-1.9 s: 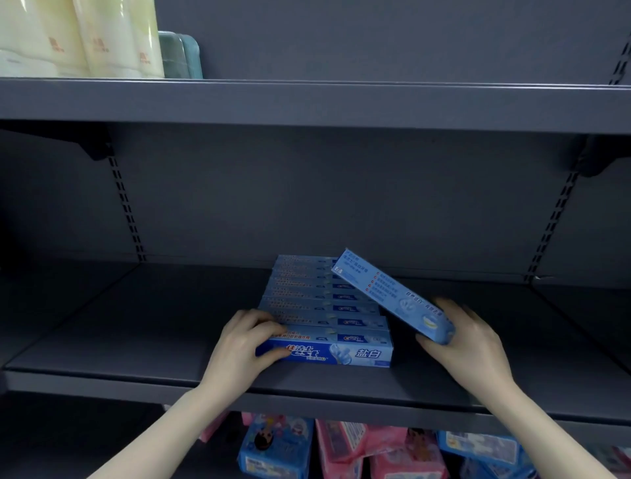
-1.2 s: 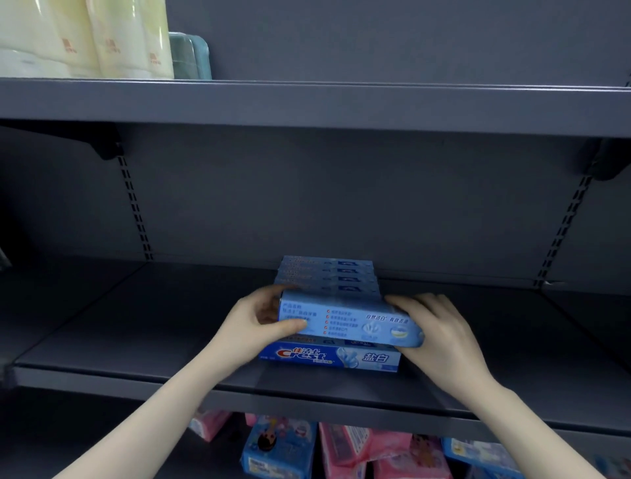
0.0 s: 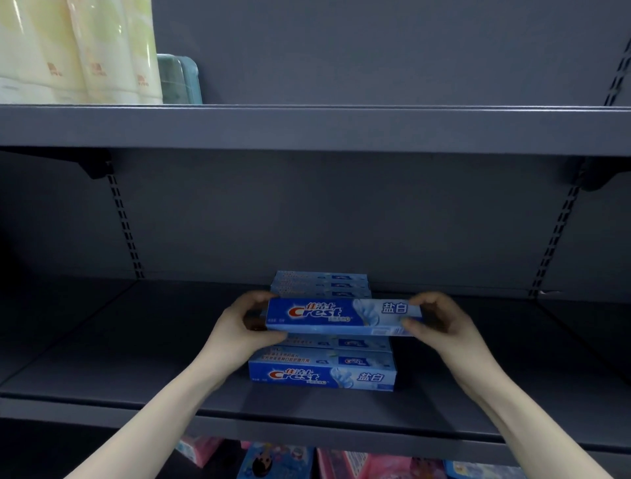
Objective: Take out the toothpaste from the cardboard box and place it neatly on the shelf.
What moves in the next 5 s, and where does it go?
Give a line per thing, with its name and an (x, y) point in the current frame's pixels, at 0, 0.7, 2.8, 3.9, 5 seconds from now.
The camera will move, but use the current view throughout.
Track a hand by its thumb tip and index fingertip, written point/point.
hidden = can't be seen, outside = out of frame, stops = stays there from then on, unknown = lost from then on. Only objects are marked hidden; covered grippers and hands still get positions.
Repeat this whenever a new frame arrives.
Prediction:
blue Crest toothpaste box: (343, 316) (344, 313) (320, 268) (320, 268) hidden
left hand: (285, 332)/(280, 297) (285, 312)/(281, 278) (262, 300)/(273, 305) (351, 464)/(306, 405) outside
right hand: (400, 324)/(405, 305) (391, 332)/(398, 287) (391, 302)/(376, 308) outside/(476, 446) outside

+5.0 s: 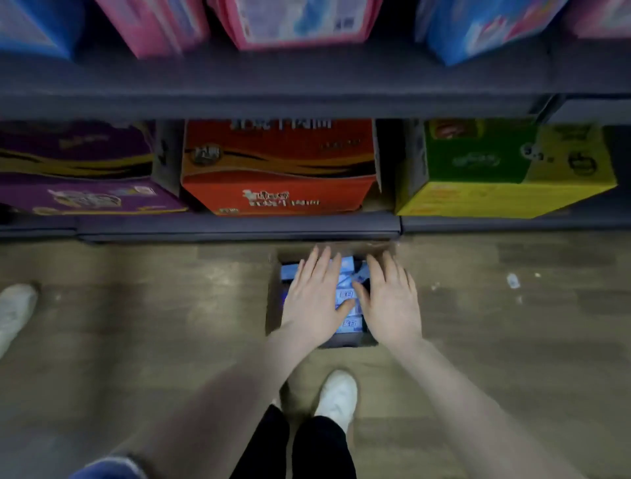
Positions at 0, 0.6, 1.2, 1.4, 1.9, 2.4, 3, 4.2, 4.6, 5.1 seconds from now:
blue Crest toothpaste box: hidden (325, 297) (324, 300) (329, 305) (319, 293) (335, 308) (347, 251) hidden hidden hidden
blue Crest toothpaste box: hidden (329, 312) (328, 316) (335, 320) (337, 303) (349, 338) (371, 313) hidden hidden hidden
left hand: (355, 290)/(338, 243) (326, 323)/(308, 279) (307, 310)/(305, 291) (302, 315)/(306, 301) (312, 328)/(306, 304) (332, 345)/(328, 312) (362, 313)/(343, 262) unknown
right hand: (355, 282)/(369, 273) (345, 301)/(359, 280) (353, 327)/(358, 309) (348, 327)/(361, 312) (352, 294)/(362, 288) (376, 270)/(377, 284) (409, 195)/(415, 240) unknown

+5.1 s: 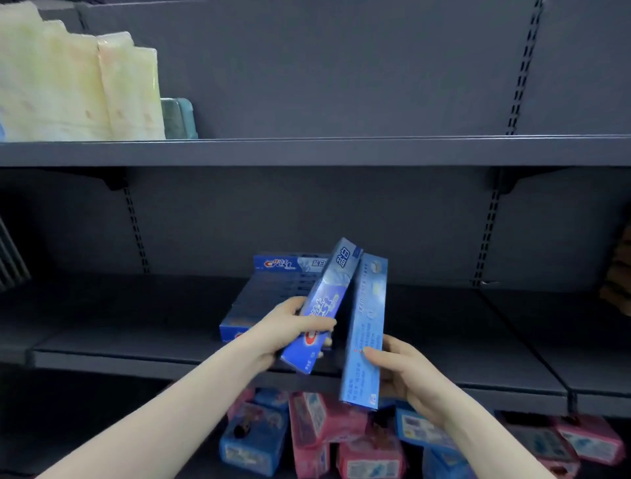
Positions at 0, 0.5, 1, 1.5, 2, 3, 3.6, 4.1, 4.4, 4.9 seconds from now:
blue Crest toothpaste box: (323, 304) (281, 273) (288, 278) (293, 269) (296, 266) (291, 261) stops
blue Crest toothpaste box: (366, 331) (368, 286) (373, 288) (364, 287) (362, 285) (308, 275) (307, 252) (290, 256) (296, 264) (296, 277)
left hand: (335, 329)/(325, 315) (275, 284)/(280, 267) (279, 283)/(278, 271) (282, 270)/(282, 253) (286, 267)/(286, 251) (274, 264)/(281, 262) (309, 268)/(313, 253) (304, 257)/(307, 256) (282, 249)/(284, 248) (268, 262)/(267, 262)
right hand: (357, 354)/(349, 342) (361, 302)/(357, 293) (361, 302)/(364, 294) (357, 300)/(357, 287) (359, 302)/(358, 282) (333, 282)/(348, 259) (309, 247)/(306, 239) (305, 294)/(302, 255) (321, 292)/(312, 264) (322, 285)/(327, 270)

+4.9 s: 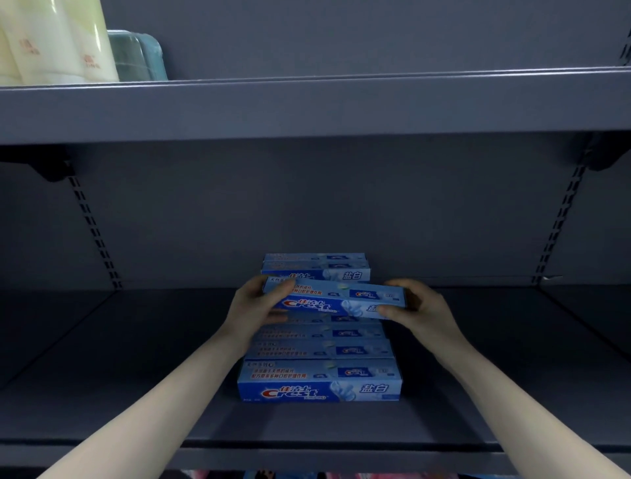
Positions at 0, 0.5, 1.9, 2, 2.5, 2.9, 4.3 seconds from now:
blue Crest toothpaste box: (335, 298) (320, 301) (319, 287) (319, 287) (319, 287) (319, 287) hidden
left hand: (295, 280)/(291, 277) (283, 302)/(283, 286) (317, 299)/(294, 260) (331, 304)/(305, 261) (511, 448)/(440, 368) outside outside
right hand: (375, 309)/(381, 287) (363, 298)/(359, 283) (360, 291)/(365, 270) (371, 297)/(375, 275) (523, 440)/(510, 385) outside outside

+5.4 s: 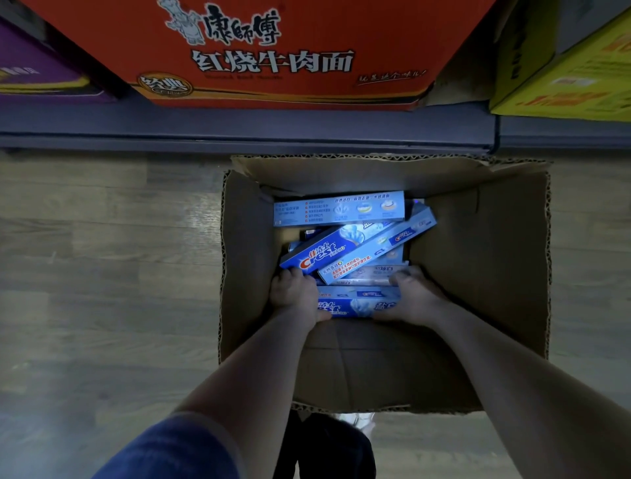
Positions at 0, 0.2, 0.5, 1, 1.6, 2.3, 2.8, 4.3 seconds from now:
blue Crest toothpaste box: (339, 208) (339, 208) (339, 208) (338, 206) (346, 264) hidden hidden hidden
left hand: (332, 309)/(305, 273) (336, 311)/(310, 274) (326, 309)/(326, 275) (320, 305)/(334, 274) (320, 295)/(331, 271) (273, 478)/(329, 400) unknown
right hand: (368, 315)/(389, 274) (367, 316)/(389, 278) (388, 313)/(378, 286) (389, 246)/(386, 192) (402, 275)/(389, 245) unknown

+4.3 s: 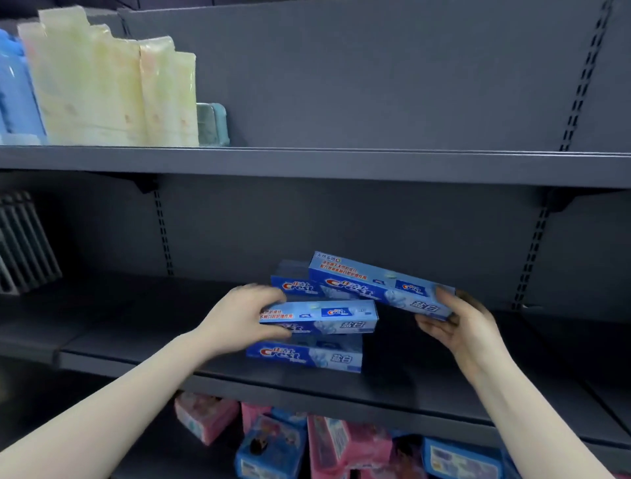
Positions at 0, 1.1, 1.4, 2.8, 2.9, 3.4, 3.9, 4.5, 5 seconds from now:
blue Crest toothpaste box: (317, 317) (315, 296) (314, 294) (312, 285) (312, 285) (312, 285) (312, 285) (312, 285) hidden
blue Crest toothpaste box: (382, 285) (391, 288) (385, 293) (310, 307) (310, 304) (308, 299) (309, 301) (309, 301) hidden
left hand: (292, 332)/(281, 312) (293, 303)/(297, 282) (299, 289)/(299, 272) (271, 308)/(267, 287) (274, 306)/(268, 285) (277, 302)/(270, 285) (283, 336)/(255, 307) outside/(325, 444) outside
right hand: (434, 289)/(433, 288) (432, 285)/(436, 290) (430, 289)/(430, 295) (352, 313)/(352, 304) (353, 309)/(351, 304) (353, 302)/(352, 305) (388, 337)/(390, 329) outside/(451, 476) outside

